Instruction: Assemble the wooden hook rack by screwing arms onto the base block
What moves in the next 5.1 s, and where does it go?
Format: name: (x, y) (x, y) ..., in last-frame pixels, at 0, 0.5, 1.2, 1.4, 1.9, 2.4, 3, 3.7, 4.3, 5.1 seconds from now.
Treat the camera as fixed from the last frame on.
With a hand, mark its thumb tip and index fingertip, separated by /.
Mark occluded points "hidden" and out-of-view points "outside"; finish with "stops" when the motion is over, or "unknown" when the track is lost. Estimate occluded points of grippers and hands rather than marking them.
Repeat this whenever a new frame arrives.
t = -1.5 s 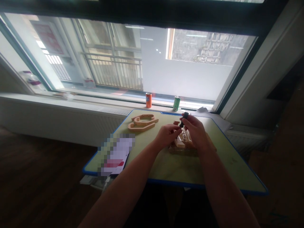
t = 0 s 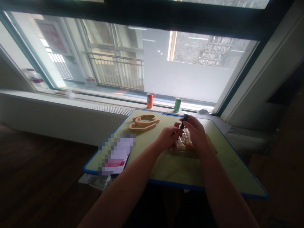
black-handled screwdriver: (183, 124) (182, 123) (184, 123) (183, 122) (180, 123) (182, 122) (214, 121) (203, 128) stops
curved wooden hook arm: (179, 142) (180, 142) (180, 142) (179, 142) (179, 142) (179, 143) (178, 138) (170, 134) stops
left hand: (183, 132)/(183, 135) (182, 131)/(181, 135) (183, 133)/(182, 132) (183, 132)/(182, 135) (182, 132)/(180, 136) (183, 131)/(180, 131) (173, 126)/(172, 126) (171, 123)/(174, 125) (172, 126)/(173, 127) (168, 125)/(172, 124)
right hand: (185, 122)/(185, 116) (185, 122)/(183, 117) (183, 124)/(184, 120) (182, 125)/(183, 119) (184, 123)/(181, 119) (181, 125)/(181, 122) (219, 121)/(212, 122) (206, 127)/(202, 131) (201, 127)/(199, 131) (201, 127)/(199, 131)

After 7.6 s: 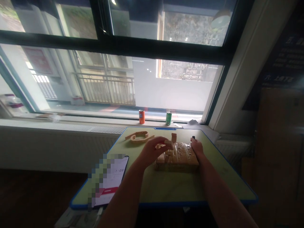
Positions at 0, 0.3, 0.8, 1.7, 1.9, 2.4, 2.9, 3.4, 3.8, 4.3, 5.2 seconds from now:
curved wooden hook arm: (172, 146) (169, 150) stops
left hand: (169, 149)/(169, 143) (170, 151)/(171, 147) (168, 149)/(170, 149) (169, 145)/(170, 150) (169, 145)/(170, 150) (149, 141)/(147, 135) (149, 139)/(143, 141) stops

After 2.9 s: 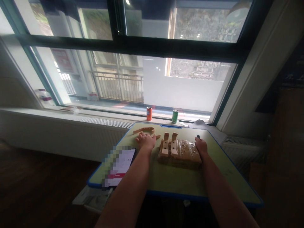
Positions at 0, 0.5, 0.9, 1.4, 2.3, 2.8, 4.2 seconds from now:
black-handled screwdriver: (198, 137) (198, 137) (198, 137) (198, 138) (198, 138) (199, 137) (178, 132)
left hand: (155, 134)/(149, 136) (156, 134)/(151, 137) (156, 134)/(151, 138) (156, 135)/(151, 139) (156, 136)/(150, 138) (156, 134)/(152, 135) (172, 139)/(170, 139)
right hand: (196, 138)/(195, 141) (196, 138)/(195, 141) (196, 138)/(195, 141) (196, 138)/(195, 141) (197, 138)/(195, 141) (197, 138)/(195, 141) (174, 137)/(175, 135)

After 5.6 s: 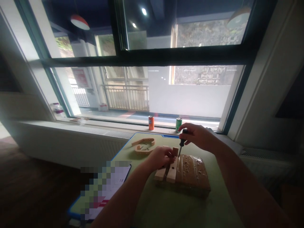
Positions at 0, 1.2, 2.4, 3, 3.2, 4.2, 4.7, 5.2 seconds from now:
black-handled screwdriver: (182, 141) (177, 143) (180, 143) (182, 144) (183, 145) (185, 147) (181, 148) (194, 156)
right hand: (180, 137)/(178, 133) (177, 137)/(175, 137) (181, 135)/(178, 133) (184, 134)/(182, 135) (184, 134)/(189, 141) (187, 146)/(186, 145) (180, 147)/(182, 149) (187, 145)/(185, 148)

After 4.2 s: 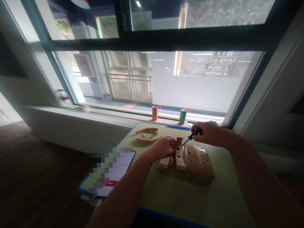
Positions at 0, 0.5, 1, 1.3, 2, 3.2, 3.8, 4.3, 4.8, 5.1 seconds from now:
black-handled screwdriver: (191, 137) (186, 138) (199, 146) (208, 152) (204, 160) (202, 159) (202, 161) (198, 158) (197, 158) (196, 157)
right hand: (194, 136)/(192, 135) (185, 136)/(187, 139) (192, 135)/(190, 138) (185, 141)/(183, 142) (180, 145)/(182, 149) (181, 146)/(179, 149) (178, 148)/(178, 151) (178, 145)/(180, 149) stops

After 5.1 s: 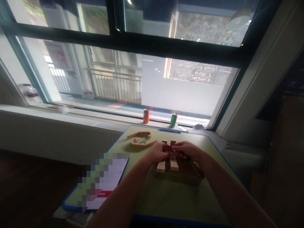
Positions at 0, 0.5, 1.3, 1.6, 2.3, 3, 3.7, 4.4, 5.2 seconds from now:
black-handled screwdriver: (190, 160) (194, 139) (184, 137) (180, 138) (180, 138) (180, 137) (180, 137) (177, 138) (176, 139)
right hand: (173, 149)/(174, 153) (195, 131)/(188, 122) (183, 133)/(183, 131) (180, 135)/(180, 133) (180, 134)/(180, 133) (179, 133)/(179, 132) (180, 132)/(177, 128) (178, 133)/(175, 130) (179, 133)/(172, 130)

